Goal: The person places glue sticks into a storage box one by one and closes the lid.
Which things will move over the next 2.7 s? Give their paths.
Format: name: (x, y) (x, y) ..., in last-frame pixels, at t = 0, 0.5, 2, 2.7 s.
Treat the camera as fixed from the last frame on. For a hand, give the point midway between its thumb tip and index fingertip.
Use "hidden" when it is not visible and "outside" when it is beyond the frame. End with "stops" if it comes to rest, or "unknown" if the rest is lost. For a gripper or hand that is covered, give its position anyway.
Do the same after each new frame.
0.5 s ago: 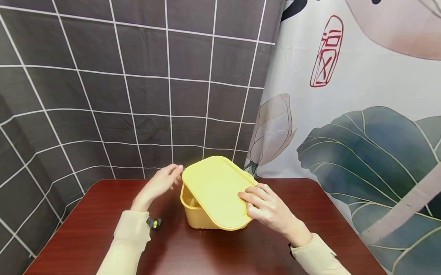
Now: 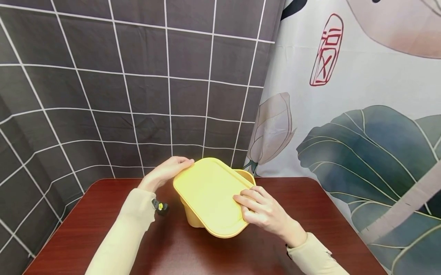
yellow plastic box lid: (213, 196) (215, 192) (220, 177) hidden
right hand: (248, 209) (248, 199) (259, 176) unknown

